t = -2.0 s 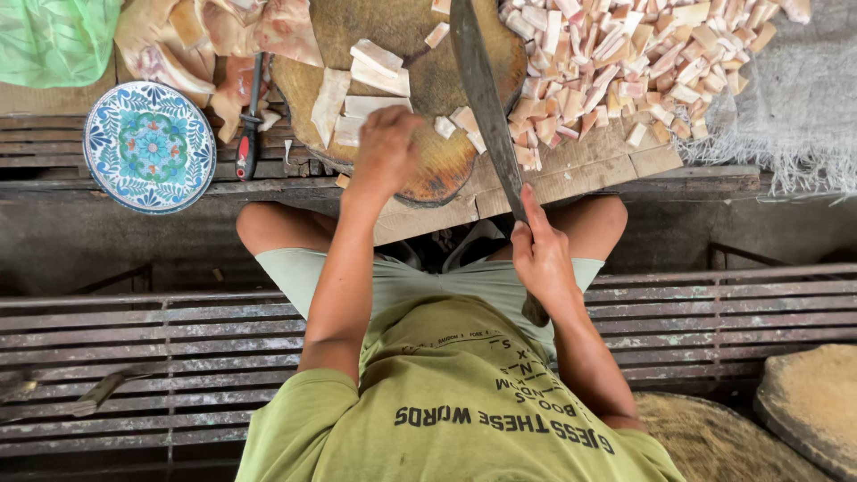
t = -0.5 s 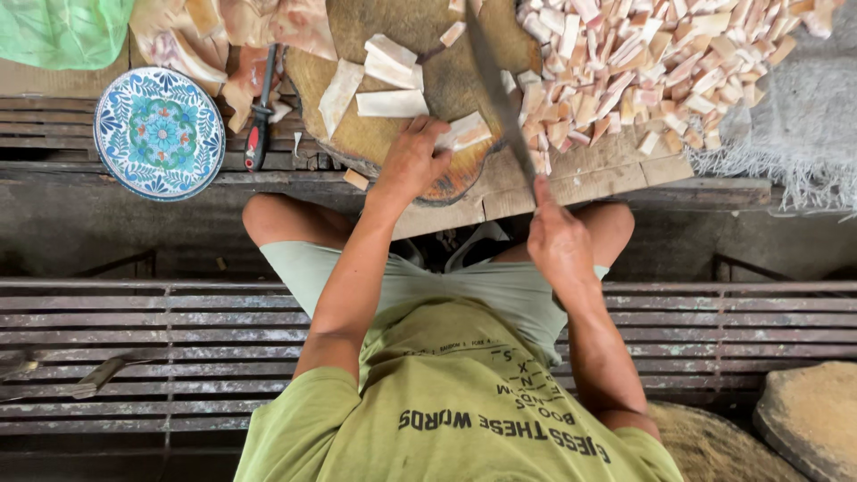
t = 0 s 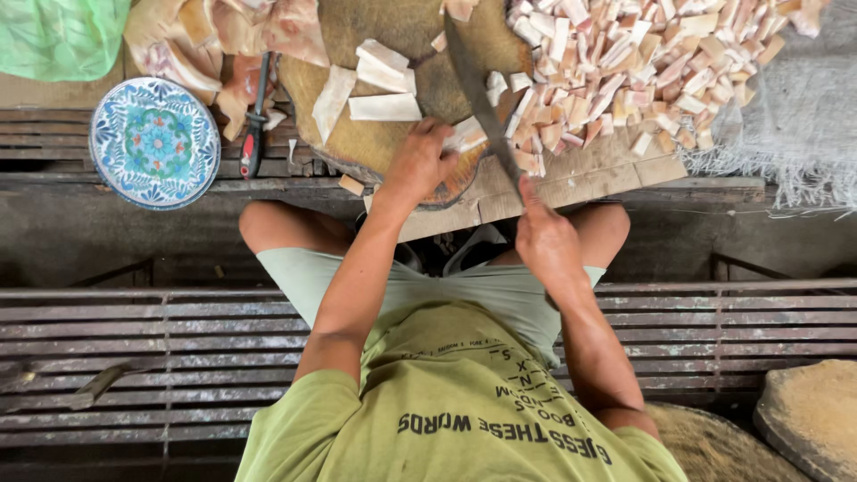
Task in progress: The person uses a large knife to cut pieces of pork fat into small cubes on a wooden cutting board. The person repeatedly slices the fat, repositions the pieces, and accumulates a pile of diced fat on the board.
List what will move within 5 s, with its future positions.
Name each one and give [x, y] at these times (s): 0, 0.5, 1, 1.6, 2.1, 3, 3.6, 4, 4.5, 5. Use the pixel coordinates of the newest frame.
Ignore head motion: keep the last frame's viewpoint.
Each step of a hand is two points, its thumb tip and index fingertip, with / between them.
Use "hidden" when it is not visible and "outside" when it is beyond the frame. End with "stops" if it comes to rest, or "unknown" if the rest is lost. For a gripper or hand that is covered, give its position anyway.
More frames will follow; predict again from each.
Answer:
large knife: [483, 107] [470, 112] [467, 120] [484, 125] [592, 93] [495, 95] [529, 94] [485, 121] [504, 119] [537, 100]
pork fat strip: [384, 107] [384, 107] [384, 107] [414, 116] [456, 140] [464, 135] [464, 137] [469, 131] hidden hidden
short pork fat strip: [383, 56] [383, 56] [383, 56] [383, 56] [383, 56] [383, 56] [383, 56] [383, 56] [402, 63] [411, 65]
pork fat strip: [386, 78] [386, 78] [386, 78] [386, 78] [386, 78] [386, 78] [386, 78] [386, 78] [412, 81] [409, 95]
left hand: [453, 151]/[451, 130] [462, 151]/[454, 136] [438, 156]/[426, 112] [410, 129]/[402, 110] [440, 170]/[433, 134] [452, 151]/[447, 134] [458, 150]/[453, 133] [432, 138]/[433, 113] [383, 85]/[391, 37] [400, 81]/[394, 66]
right hand: [526, 214]/[523, 172] [521, 221]/[518, 178] [516, 227]/[518, 185] [530, 231]/[531, 190] [580, 210]/[602, 184] [537, 216]/[541, 173] [553, 222]/[567, 182] [524, 225]/[530, 182] [545, 220]/[548, 180] [558, 205]/[566, 167]

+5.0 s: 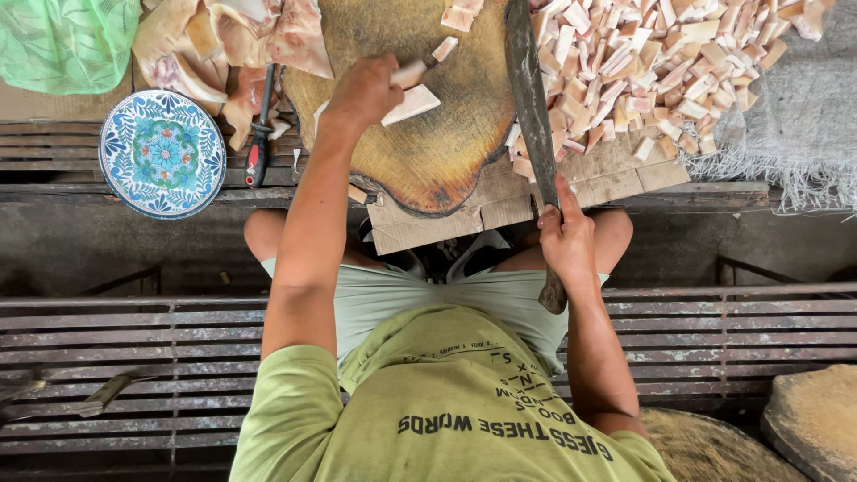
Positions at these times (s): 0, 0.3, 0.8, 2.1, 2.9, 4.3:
large knife: [532, 107] [538, 101] [585, 90] [489, 114] [467, 128] [447, 139]
short pork fat strip: [407, 74] [456, 82] [468, 129] [475, 124] hidden hidden
pork fat strip: [410, 104] [410, 104] [410, 104] [413, 96] [447, 150] hidden
tapered pork fat strip: [320, 118] [320, 118] [320, 118] [320, 118] [320, 118] [351, 100]
left hand: [397, 88]/[391, 74] [440, 107]/[442, 92] [451, 152]/[449, 129] [427, 135]/[406, 86] [437, 162]/[433, 138] [348, 123]/[336, 97]
right hand: [554, 210]/[561, 173] [550, 213]/[563, 174] [564, 216]/[590, 186] [530, 224]/[534, 180] [515, 228]/[514, 188] [509, 253]/[510, 216]

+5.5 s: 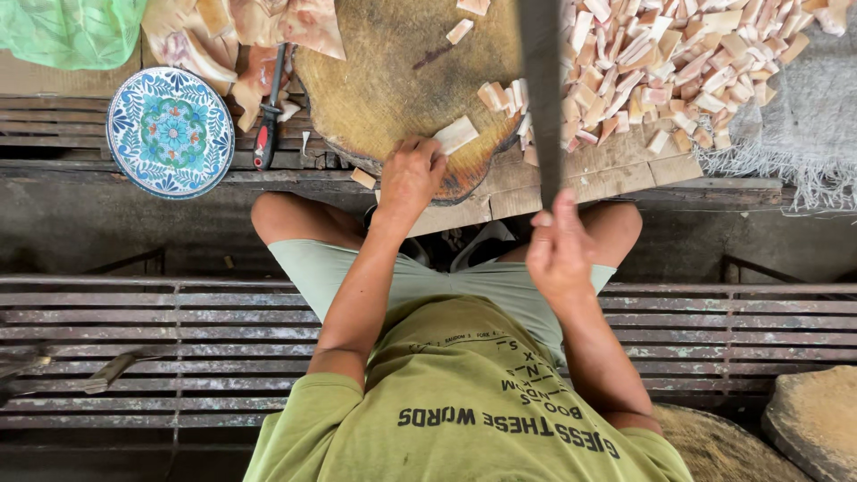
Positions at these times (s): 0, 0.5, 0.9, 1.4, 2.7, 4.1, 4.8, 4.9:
large knife: [542, 87] [540, 96] [485, 109] [552, 68] [533, 104] [510, 79] [452, 115] [451, 115]
large pork fat slab: [311, 27] [311, 27] [311, 27] [304, 13] [421, 83] [436, 53] [446, 64] [446, 64]
left hand: [442, 159]/[435, 149] [446, 160]/[437, 158] [436, 160]/[430, 160] [337, 56]/[292, 27] [392, 129]/[372, 94] [421, 119]/[404, 106] [429, 139]/[432, 133] [430, 137]/[429, 133]
right hand: [547, 216]/[569, 185] [546, 230]/[566, 199] [525, 238]/[533, 201] [565, 193]/[576, 153] [548, 217]/[558, 181] [539, 204]/[547, 166] [509, 220]/[505, 183] [508, 217]/[504, 181]

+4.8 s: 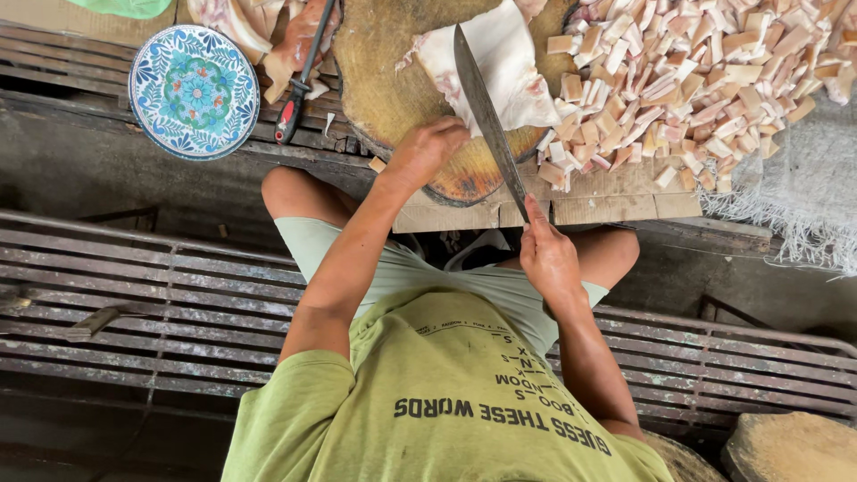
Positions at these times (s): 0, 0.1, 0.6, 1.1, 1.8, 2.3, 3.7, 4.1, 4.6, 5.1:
large knife: [487, 120] [487, 121] [494, 111] [506, 137] [464, 130] [463, 129] [456, 123] [460, 122] [602, 115] [571, 113]
large pork fat slab: [490, 70] [491, 70] [490, 66] [493, 66] [480, 91] [478, 89] [501, 86] [501, 86] [508, 83] [469, 123]
long ragged pork skin strip: hidden hidden hidden hidden hidden hidden [423, 132] [390, 97] [389, 36] [389, 36]
left hand: [460, 142]/[464, 136] [462, 139]/[462, 135] [416, 115]/[412, 107] [465, 117]/[467, 101] [450, 160]/[451, 147] [448, 167]/[446, 152] [436, 170]/[427, 156] [369, 80]/[360, 70] [480, 86]/[437, 36] [439, 146]/[429, 121]
right hand: [529, 232]/[531, 195] [529, 229]/[530, 193] [534, 224]/[536, 182] [555, 241]/[557, 199] [519, 236]/[517, 196] [524, 235]/[519, 196] [522, 212]/[517, 174] [518, 213]/[515, 178] [583, 237]/[605, 201] [565, 237]/[585, 197]

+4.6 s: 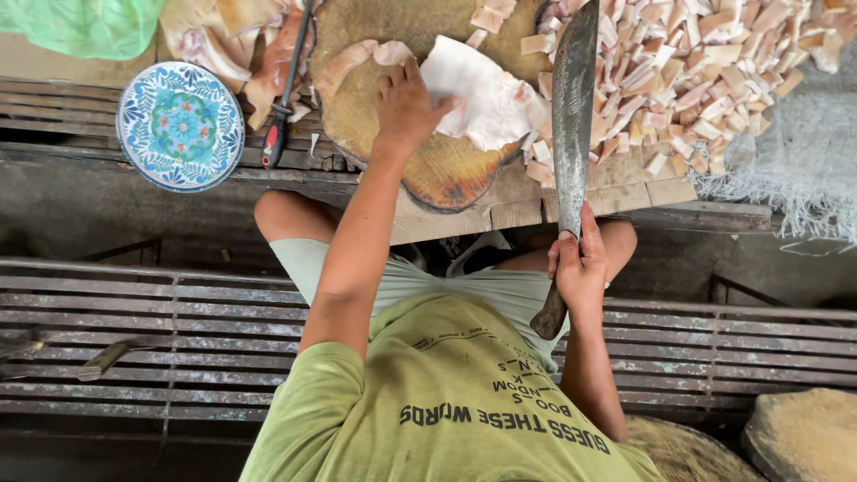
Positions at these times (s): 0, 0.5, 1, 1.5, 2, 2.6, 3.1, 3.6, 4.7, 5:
large knife: [573, 118] [541, 119] [473, 120] [471, 119] [477, 114] [683, 115] [441, 106] [461, 140] [454, 119] [659, 106]
large pork fat slab: [478, 94] [441, 137] [421, 165] [421, 166] [428, 162] [427, 165] [416, 169] [356, 181] [426, 160] [434, 153]
left hand: [454, 98]/[407, 54] [416, 161]/[405, 137] [405, 195]/[391, 166] [404, 196]/[386, 168] [412, 186]/[397, 162] [412, 190]/[397, 166] [403, 186]/[391, 162] [359, 197]/[336, 169] [423, 182]/[406, 164] [426, 180]/[409, 164]
right hand: [567, 238]/[585, 201] [548, 240]/[563, 199] [514, 227]/[514, 187] [520, 234]/[520, 192] [515, 240]/[521, 203] [561, 229]/[572, 231] [492, 211]/[489, 165] [506, 253]/[506, 213] [511, 228]/[513, 186] [566, 225]/[615, 220]

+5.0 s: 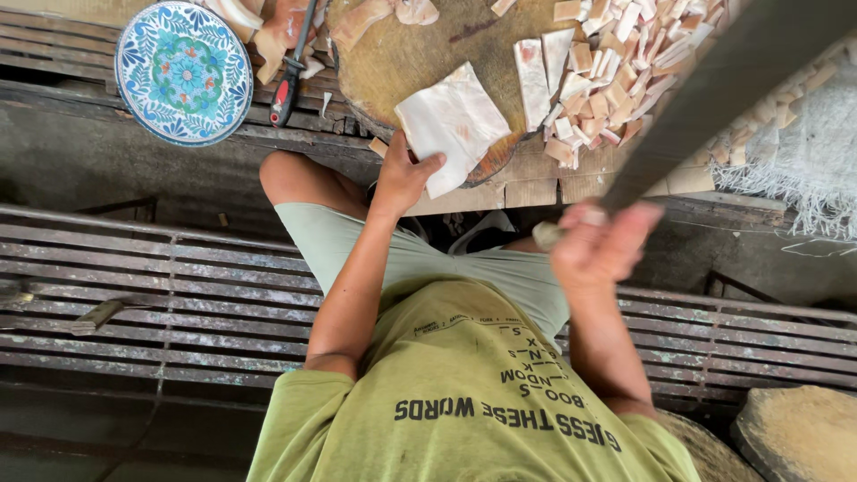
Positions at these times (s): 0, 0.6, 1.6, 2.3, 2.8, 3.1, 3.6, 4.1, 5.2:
large knife: [710, 87] [475, 97] [486, 105] [617, 94] [437, 65] [484, 84] [462, 95] [454, 111] [618, 113]
large pork fat slab: [451, 127] [429, 127] [452, 137] [459, 133] [450, 148] [446, 126] [437, 125] stops
left hand: [440, 155]/[423, 138] [410, 146]/[406, 113] [428, 118]/[423, 104] [434, 114]/[426, 103] [440, 134]/[440, 119] [429, 108]/[420, 81] [391, 106]/[385, 93] [402, 110]/[388, 78] [453, 151]/[519, 59]
right hand: [591, 210]/[650, 208] [518, 213]/[523, 168] [523, 225]/[528, 183] [568, 224]/[602, 197] [497, 181]/[496, 138] [519, 190]/[524, 148] [516, 212]/[523, 165] [508, 220]/[509, 173] [586, 240]/[615, 202]

